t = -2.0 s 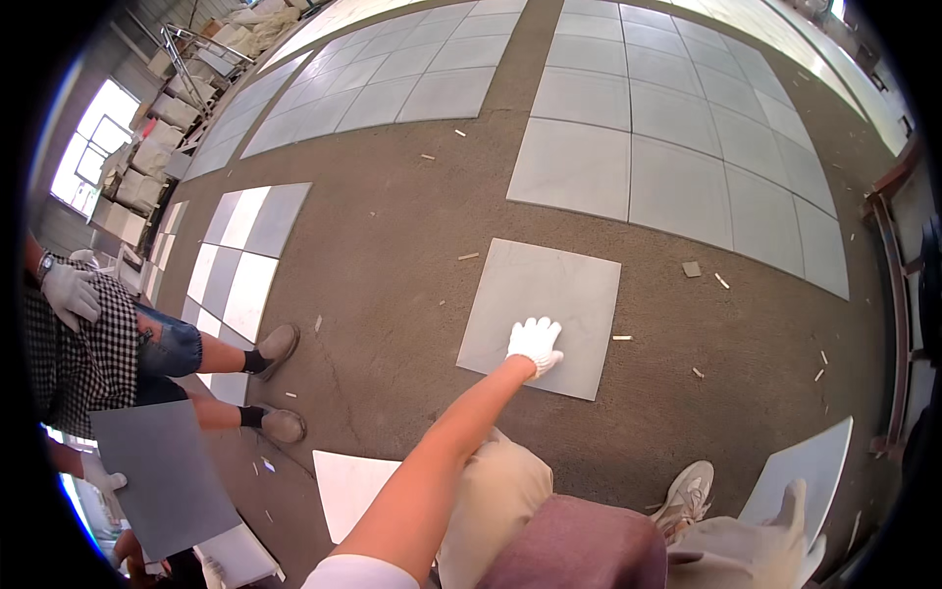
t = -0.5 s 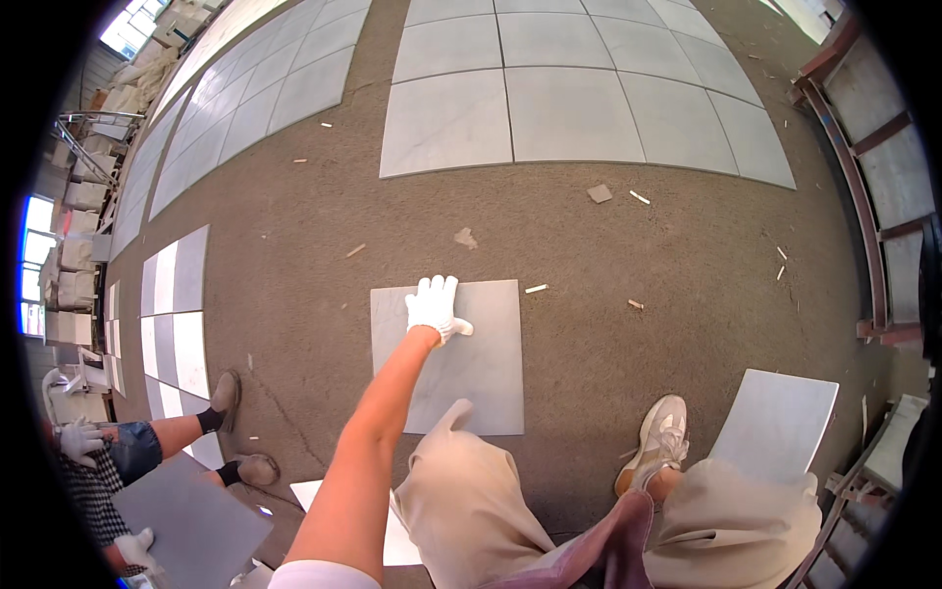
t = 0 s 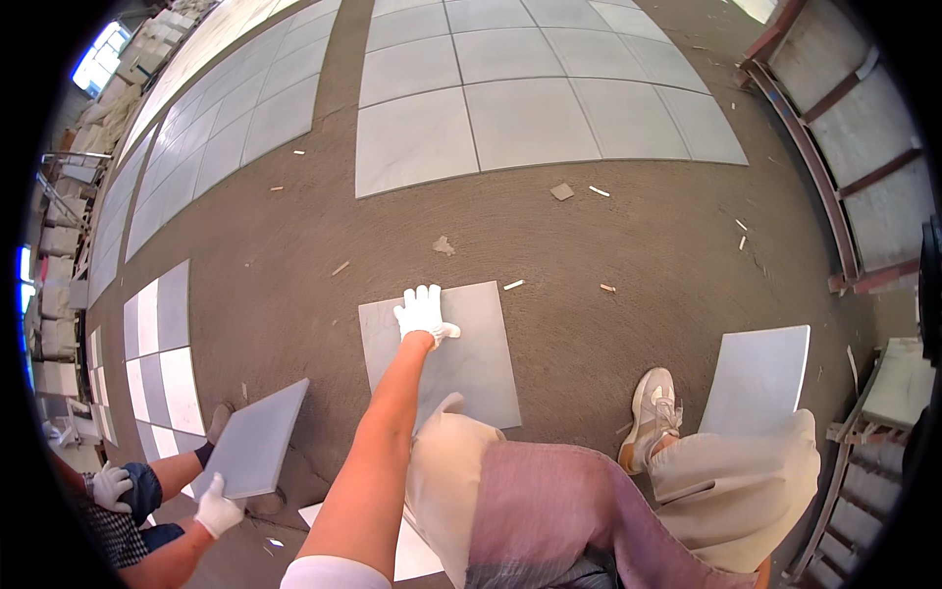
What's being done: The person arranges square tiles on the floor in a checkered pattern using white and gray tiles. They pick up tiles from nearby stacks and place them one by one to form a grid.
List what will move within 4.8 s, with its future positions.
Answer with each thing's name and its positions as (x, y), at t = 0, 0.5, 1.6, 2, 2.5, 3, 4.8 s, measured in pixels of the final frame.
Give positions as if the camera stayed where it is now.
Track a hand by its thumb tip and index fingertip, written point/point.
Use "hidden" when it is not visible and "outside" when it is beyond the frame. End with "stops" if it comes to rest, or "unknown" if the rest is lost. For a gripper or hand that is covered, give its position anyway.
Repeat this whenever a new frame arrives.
white marble square tile: hidden hidden (721, 376) (721, 370) (721, 281) (664, 351) (646, 344)
left hand: (457, 334)/(435, 293) (458, 331)/(436, 285) (740, 407)/(724, 394) (729, 402)/(724, 400) (729, 301)/(726, 281) (681, 396)/(692, 386) (571, 308)/(572, 309)

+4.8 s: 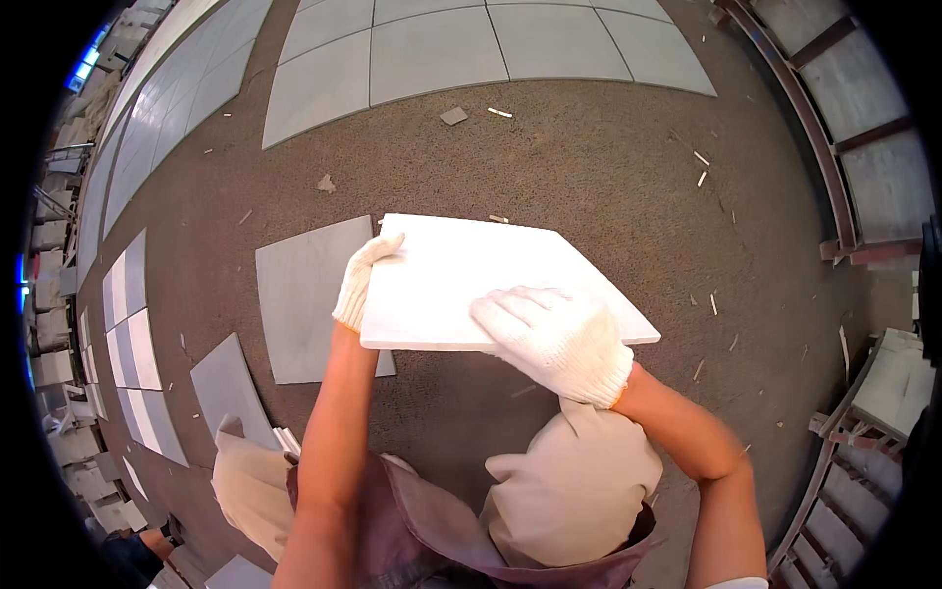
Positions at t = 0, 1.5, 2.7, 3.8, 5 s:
white marble square tile: (493, 284) (465, 311) (636, 325) (472, 283) (461, 274)
left hand: (395, 236)/(416, 240) (403, 308)/(416, 287) (576, 368)/(559, 332) (397, 306)/(400, 321) (413, 341)/(398, 331)
right hand: (499, 339)/(486, 312) (463, 357)/(467, 311) (678, 363)/(676, 355) (543, 283)/(549, 291) (544, 268)/(548, 283)

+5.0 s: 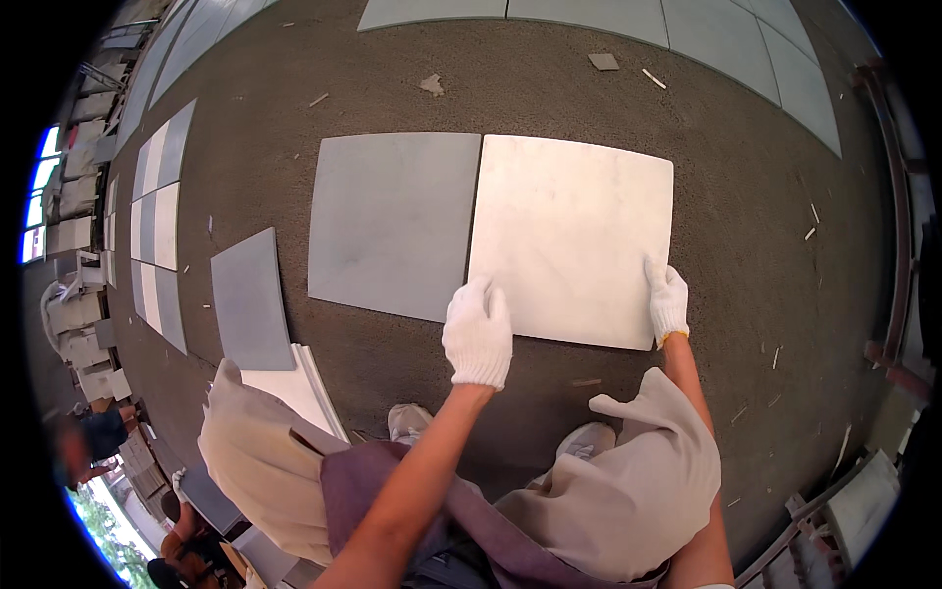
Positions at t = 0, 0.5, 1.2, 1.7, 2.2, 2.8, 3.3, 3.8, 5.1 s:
left hand: (496, 297)/(481, 280) (480, 332)/(464, 312) (477, 333)/(464, 313) (460, 334)/(460, 317) (465, 329)/(466, 315) (466, 330)/(465, 317) (471, 332)/(475, 329) (240, 262)/(248, 258) (306, 398)/(287, 396)
right hand: (649, 259)/(644, 275) (644, 273)/(667, 289) (643, 280)/(662, 293) (643, 281)/(660, 294) (648, 281)/(662, 294) (647, 283)/(660, 294) (653, 283)/(678, 281) (444, 288)/(469, 263) (243, 312)/(262, 305)

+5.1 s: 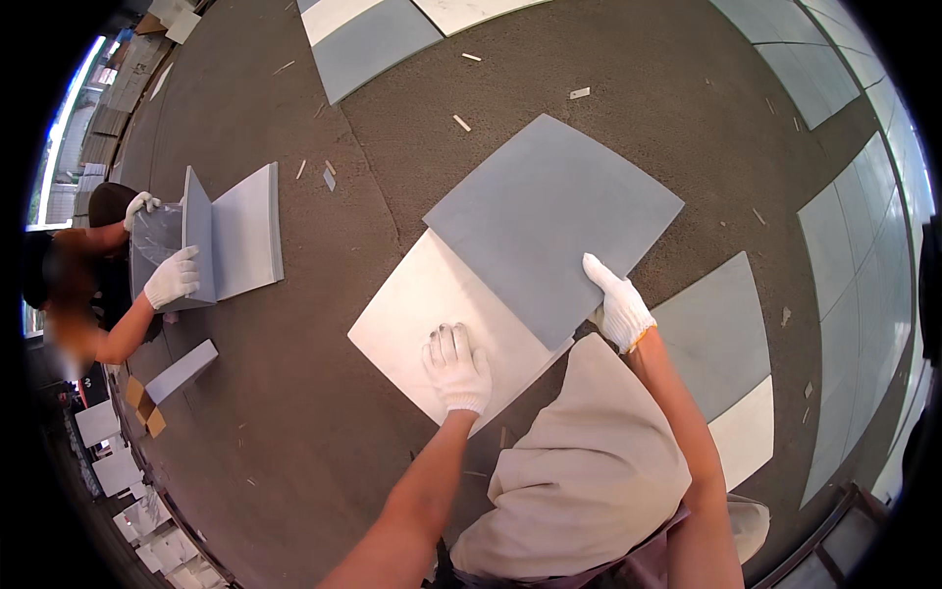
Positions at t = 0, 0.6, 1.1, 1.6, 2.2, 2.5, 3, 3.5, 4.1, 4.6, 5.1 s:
dark gray square tile: (553, 221) (723, 240) (827, 475) (763, 551) (727, 542) (729, 519) (728, 505) stops
left hand: (479, 351)/(460, 327) (475, 350)/(456, 326) (455, 339)/(439, 316) (603, 322)/(593, 300) (728, 505)/(711, 501) (730, 494)/(714, 492) (719, 494)/(712, 479) (717, 501)/(713, 481) (682, 519)/(684, 505) (676, 517)/(682, 504) (673, 517)/(680, 504)
right hand: (590, 260)/(580, 258) (768, 269)/(755, 262) (839, 512)/(833, 506) (764, 575)/(760, 569) (730, 577)/(725, 565) (731, 548)/(724, 543) (736, 529)/(728, 526) (735, 524)/(727, 521) (733, 522)/(725, 523) (731, 524)/(721, 532) (723, 525)/(716, 535)

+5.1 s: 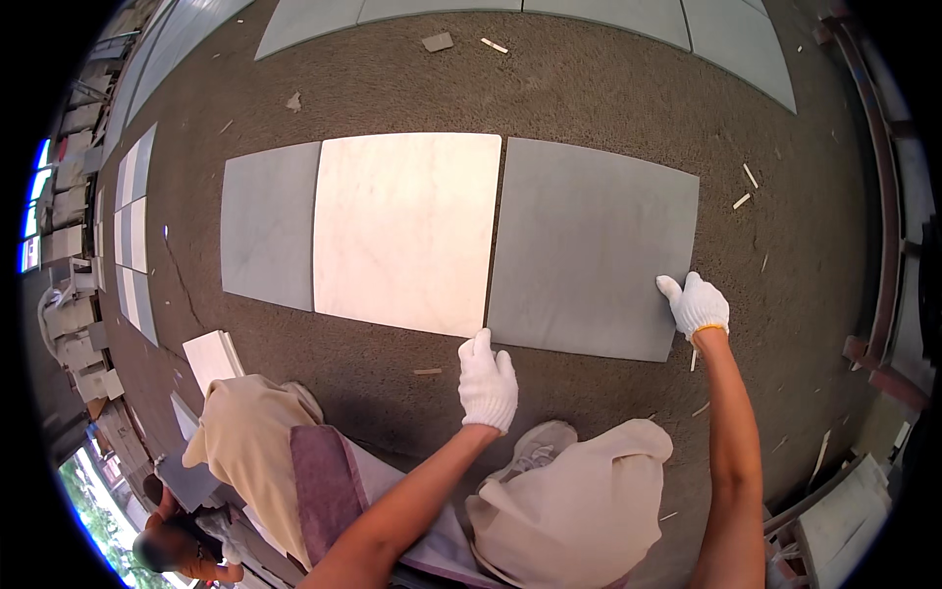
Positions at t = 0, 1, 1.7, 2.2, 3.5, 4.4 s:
dark gray square tile: (595, 247) (594, 246) (551, 260) stops
white marble square tile: (209, 359) (209, 359) (209, 359) (209, 359) (209, 359) (209, 388)
left hand: (501, 355)/(485, 334) (507, 354)/(491, 334) (375, 462)/(354, 417) (186, 443)/(175, 423) (237, 336)/(220, 327) (241, 330)/(236, 329)
right hand: (664, 277)/(691, 292) (665, 278)/(689, 289) (664, 271)/(693, 271) (351, 275)/(380, 258) (343, 390)/(340, 375) (350, 390)/(348, 369)

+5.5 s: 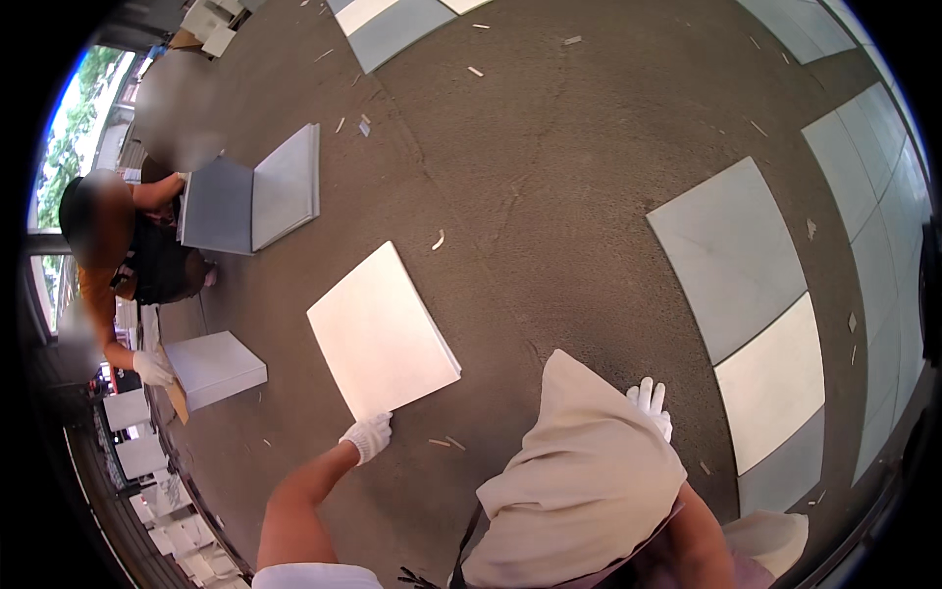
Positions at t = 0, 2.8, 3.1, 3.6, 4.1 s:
white marble square tile: (378, 333) (561, 279) (629, 329) (636, 325) (622, 304)
left hand: (383, 439)/(385, 433) (523, 378)/(512, 324) (595, 399)/(605, 356) (635, 407)/(646, 367) (574, 403)/(576, 345)
right hand: (628, 417)/(636, 391) (648, 240)/(576, 235) (729, 284)/(653, 263) (682, 333)/(675, 321) (656, 343)/(633, 310)

